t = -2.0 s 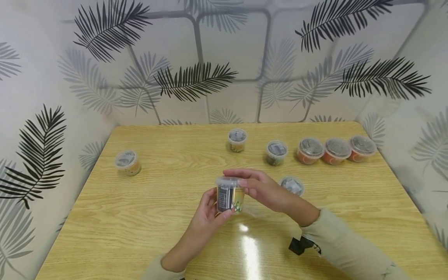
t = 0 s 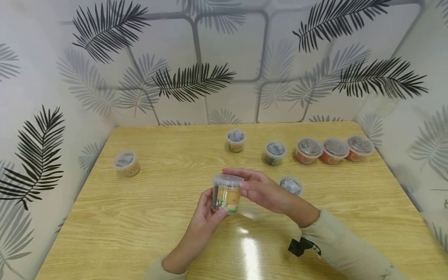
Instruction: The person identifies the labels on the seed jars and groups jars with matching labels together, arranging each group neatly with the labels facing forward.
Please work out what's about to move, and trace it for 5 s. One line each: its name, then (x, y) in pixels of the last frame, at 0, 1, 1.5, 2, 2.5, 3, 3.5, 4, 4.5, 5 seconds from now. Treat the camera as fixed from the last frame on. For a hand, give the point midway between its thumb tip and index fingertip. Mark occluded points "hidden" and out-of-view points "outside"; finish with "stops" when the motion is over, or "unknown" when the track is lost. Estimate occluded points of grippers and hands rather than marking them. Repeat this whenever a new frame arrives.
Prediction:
left hand: (225, 194) (224, 193) (222, 192) (222, 192) (221, 192) (220, 190) (222, 190) (220, 191) (212, 185) (217, 183)

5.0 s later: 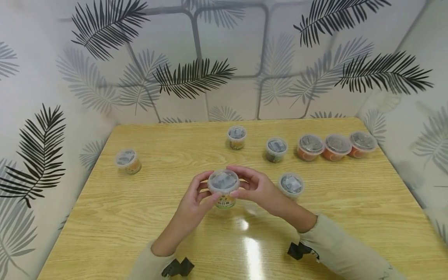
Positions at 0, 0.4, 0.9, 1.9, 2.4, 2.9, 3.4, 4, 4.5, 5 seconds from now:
seed jar with yellow label: (224, 188) (224, 189) (220, 185) (219, 191) (219, 191) (198, 173) (180, 168) (168, 165) (155, 163) (150, 162)
left hand: (218, 180) (221, 181) (217, 179) (223, 180) (224, 182) (205, 166) (188, 161) (176, 158) (163, 157) (159, 156)
right hand: (230, 177) (230, 179) (228, 182) (226, 188) (225, 188) (236, 162) (238, 138) (239, 131) (234, 132) (234, 133)

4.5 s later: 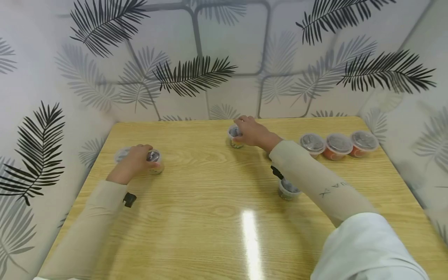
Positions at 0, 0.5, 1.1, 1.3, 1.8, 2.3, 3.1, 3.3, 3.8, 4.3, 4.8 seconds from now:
seed jar with yellow label: (236, 136) (236, 137) (236, 147) (236, 151) (225, 166) (221, 188) (223, 189) (223, 190) (224, 194) stops
left hand: (163, 155) (158, 154) (158, 153) (160, 149) (194, 174) (214, 194) (218, 194) (217, 194) (218, 195) (221, 199) (220, 199)
right hand: (234, 131) (234, 131) (235, 142) (235, 146) (233, 159) (232, 176) (234, 177) stops

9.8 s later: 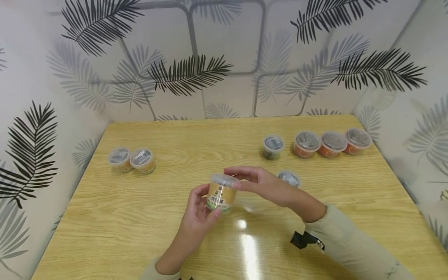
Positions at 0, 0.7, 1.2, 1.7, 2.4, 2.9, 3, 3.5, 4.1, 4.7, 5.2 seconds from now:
seed jar with yellow label: (222, 193) (222, 191) (225, 191) (224, 194) (224, 193) (222, 193) (221, 194) (220, 195) (212, 189) (180, 166) (173, 163)
left hand: (218, 194) (219, 192) (213, 189) (212, 182) (213, 180) (216, 183) (217, 184) (218, 187) (211, 181) (182, 161) (175, 160)
right hand: (231, 174) (229, 173) (230, 173) (229, 176) (228, 179) (226, 182) (226, 183) (225, 185) (228, 179) (266, 171) (282, 177)

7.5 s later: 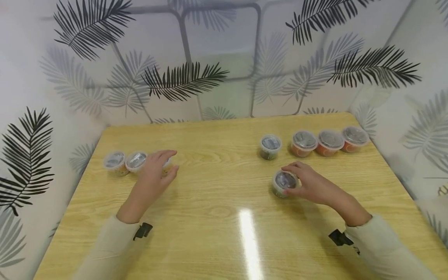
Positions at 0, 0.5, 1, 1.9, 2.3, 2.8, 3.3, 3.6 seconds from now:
seed jar with teal label: (284, 184) (276, 186) (261, 185) (243, 195) (240, 196) stops
left hand: (183, 159) (202, 178) (224, 191) (236, 197) (233, 197) stops
right hand: (279, 177) (272, 179) (265, 175) (251, 181) (248, 180) (250, 182) stops

